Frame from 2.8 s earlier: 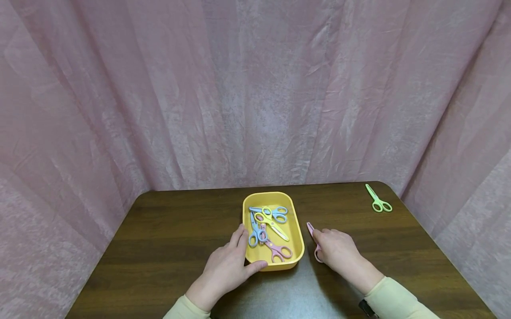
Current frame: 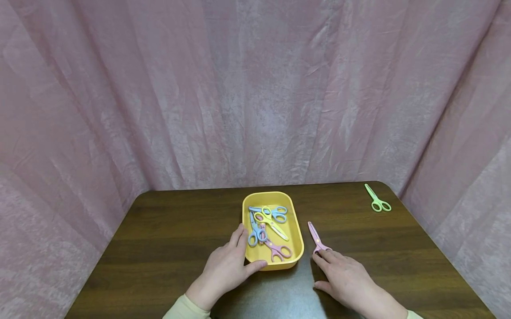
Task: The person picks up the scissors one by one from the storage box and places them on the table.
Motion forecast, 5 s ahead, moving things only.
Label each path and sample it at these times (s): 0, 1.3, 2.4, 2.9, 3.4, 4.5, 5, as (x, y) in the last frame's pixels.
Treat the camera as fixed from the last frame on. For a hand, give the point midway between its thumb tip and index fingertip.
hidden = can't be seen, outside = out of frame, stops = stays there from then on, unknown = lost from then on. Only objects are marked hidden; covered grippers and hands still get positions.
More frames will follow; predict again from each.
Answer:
pink safety scissors: (319, 243) (318, 242) (323, 233) (326, 228) (330, 224) (337, 214) (341, 210)
right hand: (311, 269) (311, 266) (315, 255) (318, 250) (321, 245) (327, 234) (332, 228)

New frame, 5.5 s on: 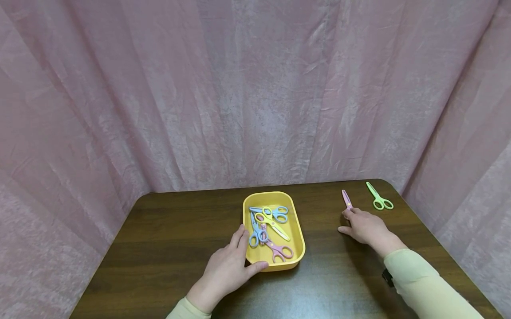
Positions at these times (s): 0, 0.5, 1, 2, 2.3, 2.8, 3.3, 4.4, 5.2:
pink safety scissors: (349, 204) (353, 201) (356, 199) (358, 196) stops
right hand: (339, 223) (343, 219) (346, 217) (350, 213) (350, 212) (349, 212) (350, 212) (348, 209) (334, 211)

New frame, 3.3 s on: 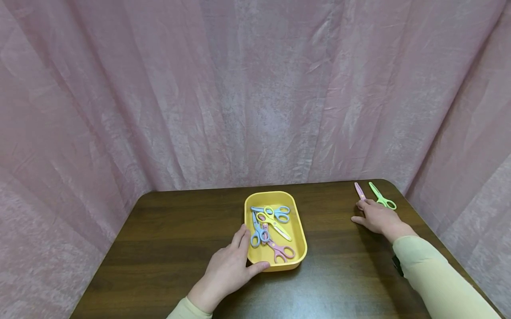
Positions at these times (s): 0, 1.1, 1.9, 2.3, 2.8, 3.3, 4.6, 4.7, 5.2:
right hand: (352, 213) (351, 210) (336, 211) (328, 212) (318, 213) (312, 216) (287, 231) (285, 233) (279, 240)

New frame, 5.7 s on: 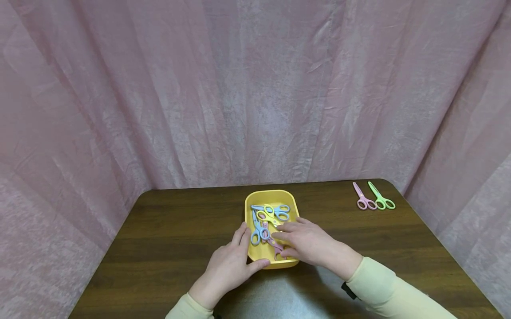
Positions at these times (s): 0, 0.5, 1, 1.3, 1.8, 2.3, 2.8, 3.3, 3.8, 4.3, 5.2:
right hand: (274, 244) (278, 254) (279, 255) (279, 253) stops

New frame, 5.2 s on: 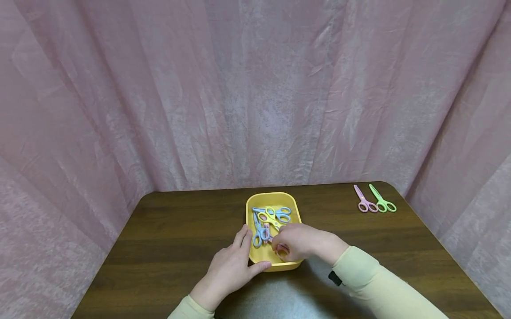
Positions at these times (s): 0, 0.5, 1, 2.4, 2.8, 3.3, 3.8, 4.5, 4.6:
pink safety scissors: (278, 245) (278, 243) (279, 242) (287, 238) (290, 237) (295, 233) (303, 230) (318, 227) (319, 227)
right hand: (279, 253) (282, 253) (284, 254) (290, 250) (292, 249) (298, 246) (304, 244) (316, 242) (317, 243)

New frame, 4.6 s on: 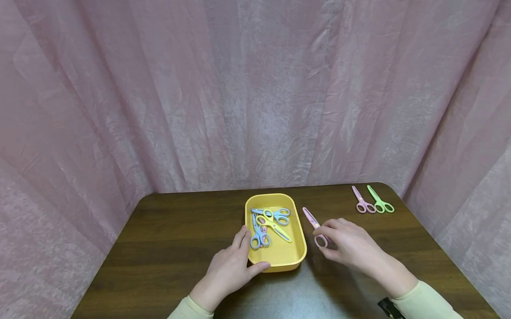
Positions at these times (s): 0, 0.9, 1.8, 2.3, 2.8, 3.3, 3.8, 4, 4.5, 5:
pink safety scissors: (318, 228) (327, 237) (330, 244) stops
right hand: (316, 243) (326, 251) (328, 257) (327, 260) (327, 262) (325, 267) stops

